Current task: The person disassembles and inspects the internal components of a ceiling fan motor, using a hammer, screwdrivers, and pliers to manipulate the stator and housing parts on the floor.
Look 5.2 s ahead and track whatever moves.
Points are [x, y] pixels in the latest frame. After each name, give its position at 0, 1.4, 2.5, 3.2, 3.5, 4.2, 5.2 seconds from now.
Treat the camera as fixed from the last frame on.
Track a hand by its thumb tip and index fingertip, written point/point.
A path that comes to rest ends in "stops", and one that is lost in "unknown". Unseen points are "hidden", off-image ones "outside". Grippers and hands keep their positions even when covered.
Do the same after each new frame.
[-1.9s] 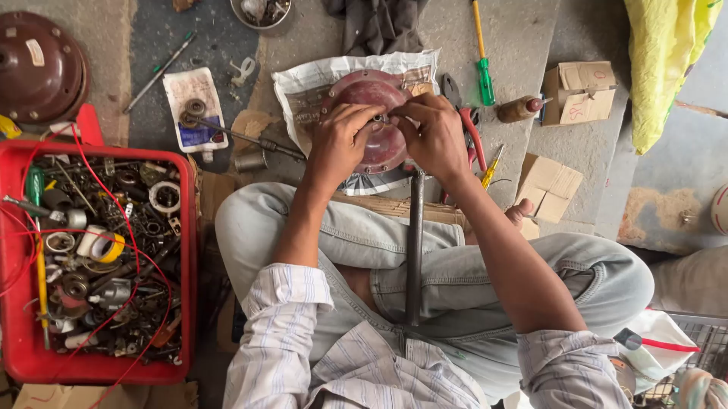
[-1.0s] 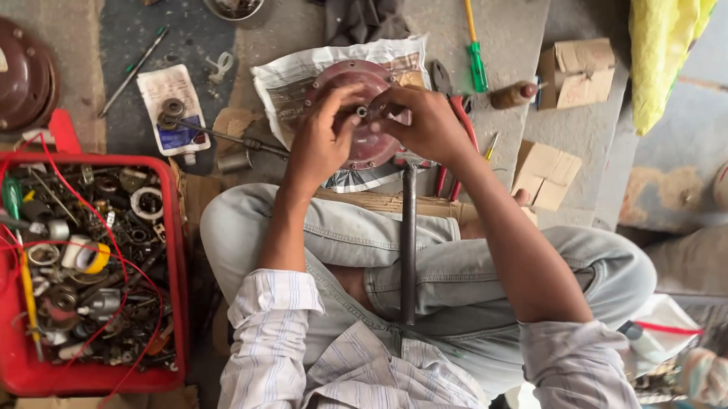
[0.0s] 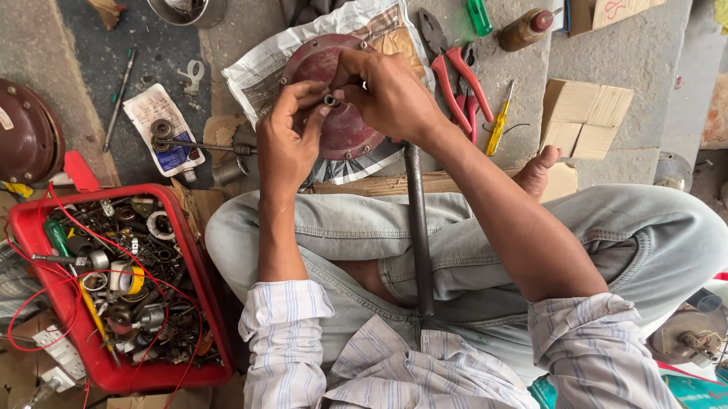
maroon fan motor cover: [336, 98] [345, 74] [339, 97] [339, 93] [337, 95] [347, 93] [344, 101]
left hand: [326, 104]/[320, 84] [327, 112]/[325, 103] [332, 101]/[330, 94] [321, 101]/[322, 98] [337, 107]/[329, 100] [339, 108]/[331, 105] [341, 111]/[330, 91]
right hand: [344, 93]/[346, 84] [329, 96]/[322, 84] [342, 95]/[357, 92] [345, 66]/[365, 71] [333, 95]/[356, 89] [348, 92]/[358, 76] [358, 101]/[360, 80]

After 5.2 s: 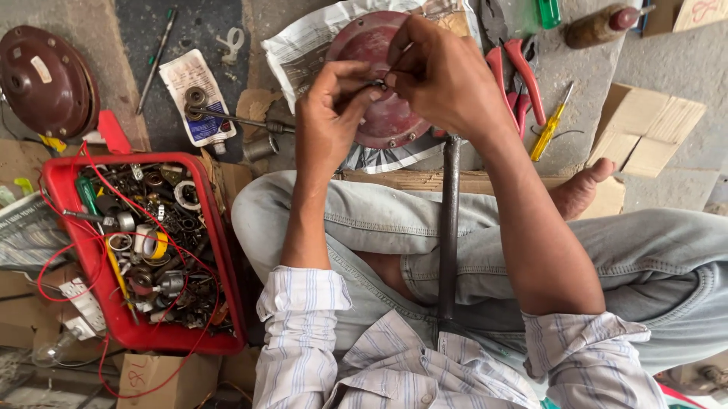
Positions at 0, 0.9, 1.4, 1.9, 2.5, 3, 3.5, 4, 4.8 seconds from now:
maroon fan motor cover: [381, 80] [379, 77] [379, 77] [378, 79] [377, 83] [385, 82] [373, 74] [376, 65] [383, 70]
left hand: [377, 91]/[366, 68] [376, 87]/[375, 80] [371, 82]/[369, 74] [371, 83]/[367, 74] [370, 88]/[370, 65] [391, 93]/[383, 75] [344, 73]/[335, 62] [288, 62]/[307, 33] [343, 66]/[345, 65]
right hand: [396, 81]/[401, 58] [397, 86]/[397, 74] [390, 76]/[393, 70] [393, 86]/[390, 79] [391, 86]/[398, 67] outside [397, 51]/[438, 18] [449, 26]/[443, 2] [421, 59]/[442, 15]

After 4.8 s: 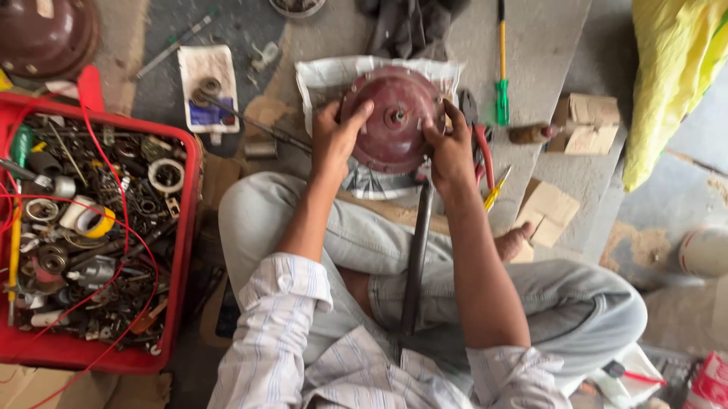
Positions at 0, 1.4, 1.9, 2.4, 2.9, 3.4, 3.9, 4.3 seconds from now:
maroon fan motor cover: [394, 118] [344, 19] outside outside outside outside outside outside
lower fan motor housing with rotor ring: hidden [304, 30] outside outside outside outside outside outside
hammer with dark metal handle: [417, 248] [417, 248] [417, 248] [417, 248] [430, 221] outside outside outside
left hand: [371, 103]/[365, 105] outside outside outside outside outside outside outside
right hand: [425, 119]/[439, 99] [409, 22]/outside outside outside [426, 207]/[452, 190] outside outside outside

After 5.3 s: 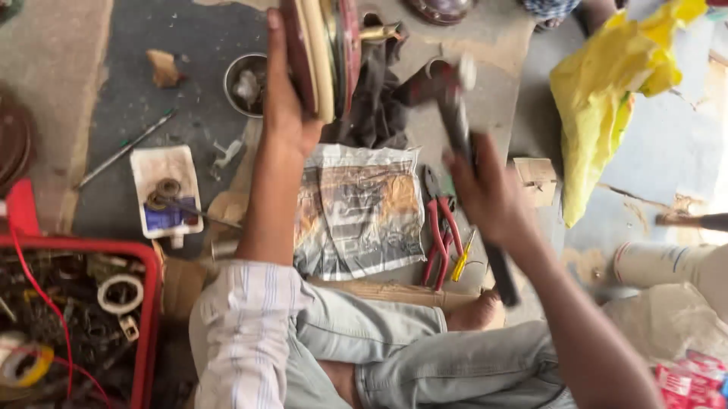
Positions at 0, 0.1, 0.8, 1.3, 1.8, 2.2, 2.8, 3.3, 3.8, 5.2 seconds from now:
maroon fan motor cover: [349, 55] [350, 64] [366, 180] [366, 220] [383, 232] [300, 177] [152, 189] [185, 166] [173, 177] [173, 177]
lower fan motor housing with rotor ring: [312, 59] [314, 68] hidden hidden hidden [375, 250] [375, 250] [375, 250] [375, 250] [344, 231]
hammer with dark metal handle: [472, 176] [462, 231] [449, 321] stops
left hand: [272, 32]/[321, 17] [273, 29]/[321, 21] [322, 164]/[399, 172] [301, 190]/[318, 183] [319, 195]/[331, 188] [223, 214]/[221, 171] [201, 167]/[199, 149] [242, 181]/[232, 162] [308, 201]/[302, 189] [313, 202]/[304, 180]
right hand: [448, 153]/[462, 143] [444, 211]/[452, 190] [479, 205]/[438, 179] [400, 213]/[402, 187] [429, 219]/[411, 197] [463, 239]/[484, 189] [493, 210]/[503, 186] [489, 208]/[496, 192] [462, 196]/[467, 179] [419, 216]/[423, 198]

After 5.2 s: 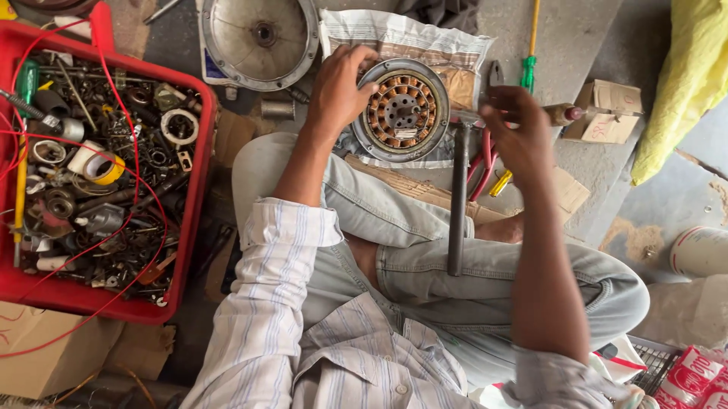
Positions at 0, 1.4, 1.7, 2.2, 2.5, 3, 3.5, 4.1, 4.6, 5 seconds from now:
thin metal punch rod: [163, 10] [163, 10] [163, 10] [175, 0] [260, 27] [465, 93] [486, 104] [466, 100] [451, 99] [442, 96]
left hand: [376, 86]/[372, 58] [278, 230]/[261, 220] [145, 8]/outside [156, 6]/[159, 3] outside [441, 96]/[451, 79] [415, 141]/[418, 98] [412, 124]/[421, 103] [414, 122]/[419, 102] [417, 118]/[421, 97]
right hand: [482, 110]/[491, 93] [568, 118]/[571, 109] [562, 127]/[568, 114] [567, 128]/[578, 107] [574, 134]/[585, 115] [527, 118]/[533, 77] [495, 103]/[496, 90] [468, 97]/[466, 90] [450, 100]/[452, 93] [445, 104]/[447, 96]

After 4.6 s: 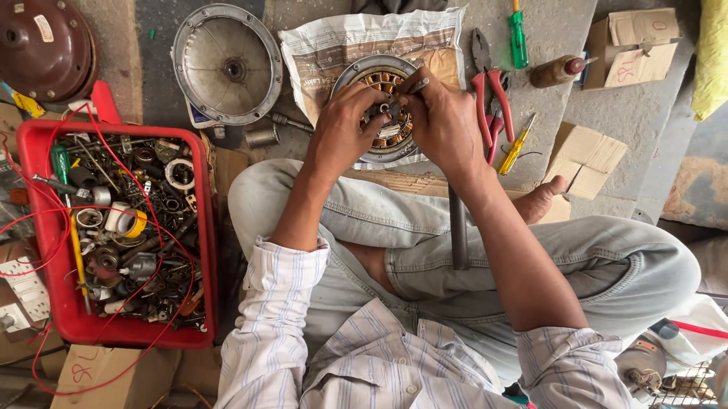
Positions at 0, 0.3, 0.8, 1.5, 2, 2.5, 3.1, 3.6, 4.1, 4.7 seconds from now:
copper-wound stator with shaft: [384, 111] [383, 111] [364, 112] [372, 116] [367, 117] [368, 121] [373, 107] [348, 79] [304, 71] [394, 134]
hammer with dark metal handle: [457, 216] [457, 216] [457, 216] [453, 186] [467, 188] [470, 234] [528, 217] [521, 201] [435, 223] [415, 274]
thin metal punch rod: [412, 91] [405, 87] [400, 101] [390, 110] [412, 98] [413, 117] [421, 104] [255, 60] [234, 64] [325, 91]
left hand: [385, 120]/[383, 100] [387, 115]/[383, 94] [412, 100]/[399, 102] [418, 127]/[382, 92] [408, 109]/[399, 108] [407, 117]/[399, 114] [411, 111]/[406, 97] [264, 50]/[256, 34] [195, 59]/[204, 59] [310, 80]/[323, 79]
right hand: [409, 93]/[407, 86] [407, 97]/[405, 89] [431, 162]/[463, 118] [446, 172]/[461, 142] [465, 197]/[480, 154] [475, 235]/[492, 168] [502, 248]/[544, 182] [514, 217]/[571, 153] [431, 221]/[428, 186] [352, 206]/[419, 87]

